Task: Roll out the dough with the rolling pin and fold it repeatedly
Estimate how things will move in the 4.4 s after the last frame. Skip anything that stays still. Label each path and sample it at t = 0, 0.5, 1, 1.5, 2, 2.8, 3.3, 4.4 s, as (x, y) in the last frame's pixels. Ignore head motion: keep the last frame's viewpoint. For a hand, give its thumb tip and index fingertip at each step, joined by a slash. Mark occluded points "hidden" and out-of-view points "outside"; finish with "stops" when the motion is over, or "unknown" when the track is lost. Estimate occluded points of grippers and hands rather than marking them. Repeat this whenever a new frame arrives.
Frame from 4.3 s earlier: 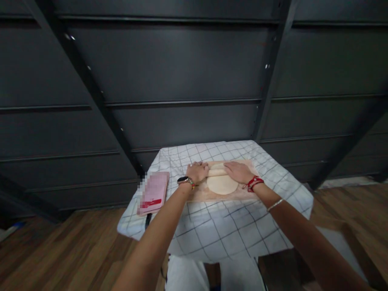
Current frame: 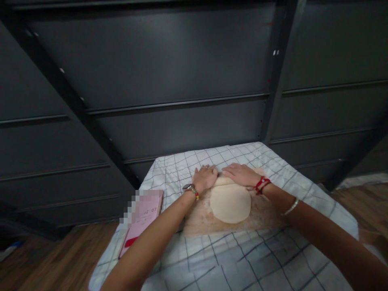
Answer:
wooden rolling pin: (224, 181) (224, 178) (224, 181) (225, 179) (228, 188) (231, 187) (228, 193) (238, 182)
left hand: (215, 171)/(215, 172) (219, 175)/(216, 169) (216, 172)/(214, 175) (217, 170)/(216, 174) (222, 187)/(226, 182) (224, 184)/(226, 178) (225, 167)/(229, 165) (228, 164)/(228, 168)
right hand: (225, 175)/(222, 174) (222, 168)/(219, 168) (225, 176)/(222, 173) (225, 173)/(226, 176) (232, 194)/(229, 185) (236, 193)/(231, 184) (245, 208)/(236, 196) (246, 185)/(241, 181)

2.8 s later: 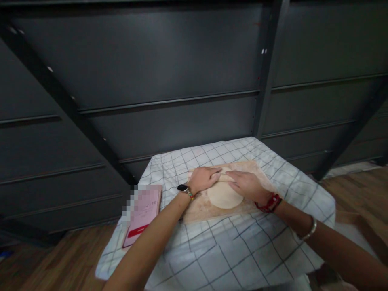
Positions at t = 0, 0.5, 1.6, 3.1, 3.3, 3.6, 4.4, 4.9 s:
wooden rolling pin: (226, 178) (223, 183) (232, 173) (230, 170) (230, 170) (227, 174) (230, 173) (230, 171)
left hand: (219, 176)/(221, 170) (220, 160)/(224, 159) (222, 157)/(223, 162) unknown
right hand: (230, 183)/(226, 175) (238, 195)/(231, 185) (240, 175)/(235, 172) (239, 165)/(238, 167) (239, 168)/(239, 168) (235, 176)/(240, 176) (235, 176)/(232, 168) (237, 173)/(232, 170)

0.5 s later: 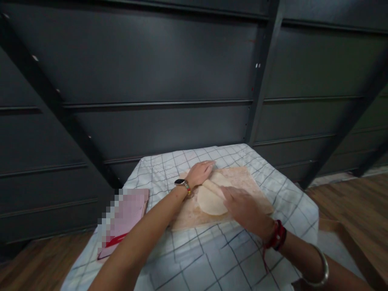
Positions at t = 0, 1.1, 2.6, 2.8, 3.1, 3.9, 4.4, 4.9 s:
wooden rolling pin: (215, 189) (224, 179) (222, 175) (222, 176) (219, 180) (222, 179) (222, 177) (227, 176)
right hand: (229, 201)/(222, 191) (231, 181)/(226, 178) (231, 172)/(230, 173) (230, 174)/(230, 175) (227, 182)/(231, 182) (226, 182)/(224, 174) (229, 180)/(224, 176) (229, 173)/(224, 173)

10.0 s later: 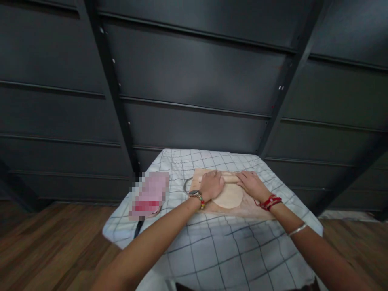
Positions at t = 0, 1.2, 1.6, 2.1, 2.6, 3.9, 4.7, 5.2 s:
wooden rolling pin: (230, 179) (215, 182) (212, 181) (213, 182) (215, 182) (213, 181) (209, 181) (209, 180)
left hand: (223, 179)/(222, 177) (205, 175)/(204, 173) (202, 171)/(199, 173) (203, 173)/(201, 175) (206, 176)/(205, 176) (214, 175)/(204, 164) (207, 172)/(199, 167) (203, 171)/(197, 166)
right hand: (238, 184)/(235, 178) (218, 170)/(214, 168) (213, 171)/(212, 166) (217, 171)/(214, 172) (220, 170)/(217, 171) (213, 171)/(212, 166) (208, 168)/(207, 164) (207, 166)/(204, 164)

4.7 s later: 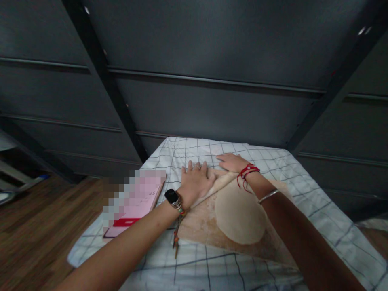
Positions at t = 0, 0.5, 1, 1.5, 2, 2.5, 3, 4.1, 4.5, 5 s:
wooden rolling pin: (218, 184) (218, 183) (226, 185) (237, 196) (227, 183) (218, 174) (220, 175) (233, 191) (238, 186) (239, 195)
left hand: (215, 175)/(206, 165) (210, 173)/(203, 163) (216, 182)/(213, 175) (230, 207)/(224, 187) (221, 176)/(210, 165) (209, 160)/(201, 160) (207, 158)/(204, 158) (222, 173)/(225, 165) (222, 166)/(222, 160) (226, 175)/(227, 170)
right hand: (218, 166)/(217, 160) (217, 163)/(214, 159) (231, 168)/(225, 166) (246, 186)/(239, 181) (232, 172)/(231, 171) (220, 162)/(220, 156) (228, 163)/(230, 168) (248, 182)/(245, 178) (251, 174)/(250, 176) (255, 183)/(247, 182)

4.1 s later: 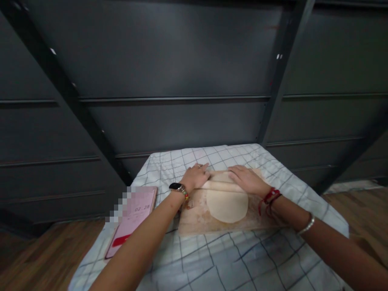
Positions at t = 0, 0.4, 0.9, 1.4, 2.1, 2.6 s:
wooden rolling pin: (221, 187) (224, 182) (225, 188) (224, 185) (226, 186) (230, 189)
left hand: (209, 174)/(210, 167) (208, 168)/(207, 163) (212, 174)/(212, 171) (213, 173)/(213, 173) (213, 176)/(212, 173) (211, 175)/(210, 176)
right hand: (230, 176)/(228, 173) (232, 169)/(232, 171) (234, 174)/(229, 176) (233, 172)/(231, 172) (237, 168)/(234, 168) (238, 171)/(230, 165)

